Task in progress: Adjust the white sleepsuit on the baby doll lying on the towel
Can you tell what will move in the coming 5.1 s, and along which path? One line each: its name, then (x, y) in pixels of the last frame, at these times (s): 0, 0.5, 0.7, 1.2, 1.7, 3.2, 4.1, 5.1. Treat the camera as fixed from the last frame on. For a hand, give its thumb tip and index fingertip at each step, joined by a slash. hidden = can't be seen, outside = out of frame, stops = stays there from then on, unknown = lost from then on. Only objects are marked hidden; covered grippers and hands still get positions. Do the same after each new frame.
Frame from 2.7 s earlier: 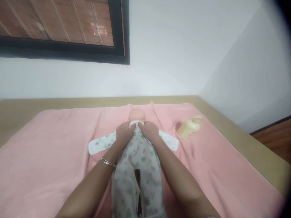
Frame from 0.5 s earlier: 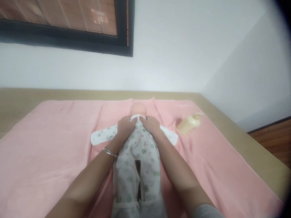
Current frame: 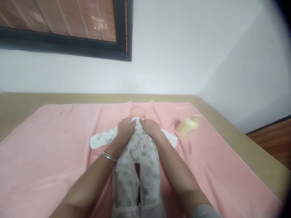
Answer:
right hand: (141, 118)/(144, 125) (140, 118)/(143, 125) (138, 118)/(141, 125) (138, 118)/(142, 124) (136, 119)/(142, 125) (139, 119)/(143, 124) (139, 119)/(144, 124) (137, 123)/(143, 125)

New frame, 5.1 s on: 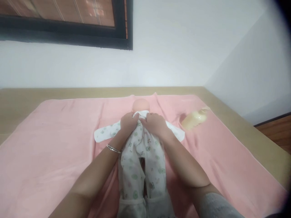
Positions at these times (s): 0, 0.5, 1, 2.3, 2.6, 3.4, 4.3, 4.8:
right hand: (141, 117)/(147, 119) (142, 114)/(146, 120) (144, 113)/(147, 121) (145, 112)/(147, 118) (145, 112)/(147, 119) (131, 122)/(134, 111) (131, 126)/(134, 113) (129, 128)/(131, 112)

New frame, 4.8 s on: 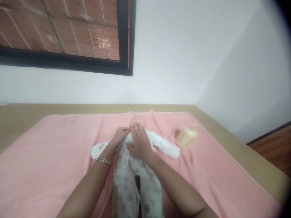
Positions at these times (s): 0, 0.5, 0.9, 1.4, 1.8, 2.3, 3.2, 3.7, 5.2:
baby doll in white patterned sleepsuit: (137, 162) (136, 166) (137, 165) (135, 167) (137, 170) (137, 172) (139, 177) (140, 168) (141, 192)
left hand: (131, 131)/(131, 134) (131, 130)/(131, 135) (130, 138)/(130, 133) outside outside outside (125, 157)/(126, 156) unknown
right hand: (128, 143)/(131, 128) (130, 151)/(130, 137) (141, 162)/(140, 148) (141, 177)/(140, 178) (143, 199)/(142, 198) (144, 201)/(144, 202) (154, 155)/(150, 154) (158, 141)/(155, 144) outside

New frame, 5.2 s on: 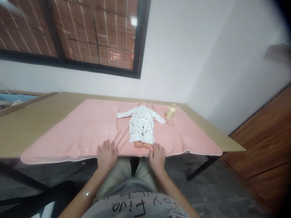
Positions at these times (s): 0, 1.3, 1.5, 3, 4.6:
right hand: (152, 151)/(153, 144) (152, 150)/(152, 144) (152, 150)/(152, 144) (152, 150)/(153, 144) (173, 104)/(174, 100)

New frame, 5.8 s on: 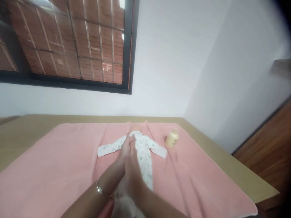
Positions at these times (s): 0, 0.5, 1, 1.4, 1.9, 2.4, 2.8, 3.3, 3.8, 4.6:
baby doll in white patterned sleepsuit: (140, 157) (140, 157) (140, 157) (140, 157) (136, 162) (136, 163) (135, 159) (135, 158) (136, 160) (136, 161)
right hand: (129, 151)/(134, 139) (121, 166)/(125, 145) (123, 137)/(122, 123) (129, 139)/(125, 132) (128, 147)/(126, 141) (131, 145)/(129, 139) (133, 142)/(130, 138) (133, 144)/(130, 138) (135, 141)/(134, 134) (135, 140)/(135, 133)

